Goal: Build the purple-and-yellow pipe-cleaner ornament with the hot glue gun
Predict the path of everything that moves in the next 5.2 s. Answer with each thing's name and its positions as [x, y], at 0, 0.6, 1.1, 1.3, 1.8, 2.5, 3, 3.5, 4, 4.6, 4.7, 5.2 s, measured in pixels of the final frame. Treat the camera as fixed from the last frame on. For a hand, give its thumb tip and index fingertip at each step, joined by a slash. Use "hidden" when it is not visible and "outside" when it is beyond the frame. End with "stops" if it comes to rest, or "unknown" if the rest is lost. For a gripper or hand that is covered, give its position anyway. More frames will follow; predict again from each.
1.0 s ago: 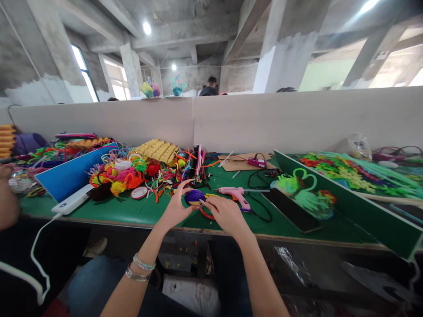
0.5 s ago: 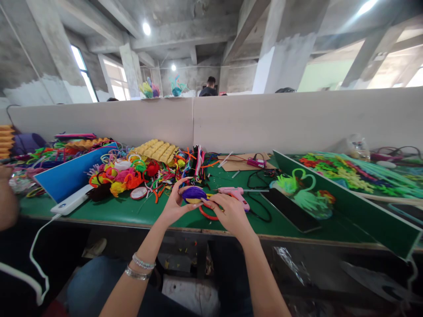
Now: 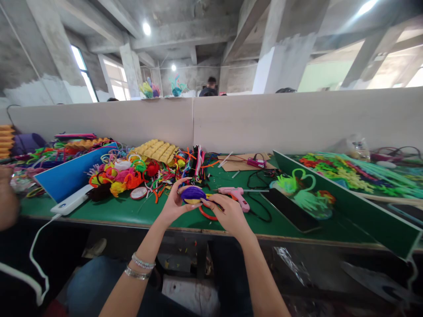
purple-and-yellow pipe-cleaner ornament: [193, 195] [193, 196] [194, 197] [195, 197] [195, 202] [196, 206] [196, 204] [199, 202] stops
left hand: [196, 207]/[189, 179] [195, 207]/[189, 181] [197, 208]/[191, 183] [199, 205]/[192, 182] [200, 214]/[195, 187] [194, 217]/[195, 188] [196, 211]/[195, 196] [198, 198]/[203, 192] [203, 217]/[203, 197] [202, 213]/[200, 191] [203, 212]/[201, 191] [202, 211]/[204, 194]
right hand: [206, 201]/[205, 205] [207, 202]/[206, 207] [206, 203]/[208, 210] [207, 200]/[210, 210] [206, 205]/[208, 212] [207, 204]/[208, 214] [208, 201]/[208, 209] [209, 197]/[208, 204] [207, 199]/[208, 208] [205, 198]/[214, 210] [206, 197]/[214, 210] [203, 200]/[209, 211]

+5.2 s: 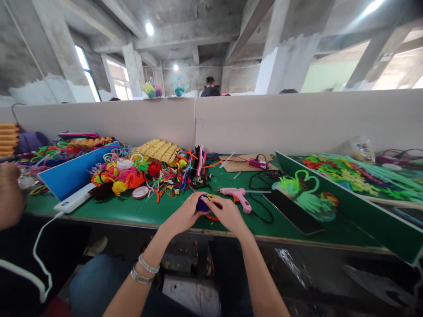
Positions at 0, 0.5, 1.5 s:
left hand: [204, 211]/[206, 195] [201, 208]/[206, 193] [194, 204]/[204, 191]
right hand: [205, 200]/[211, 212] [208, 202]/[208, 208] [200, 206]/[199, 202]

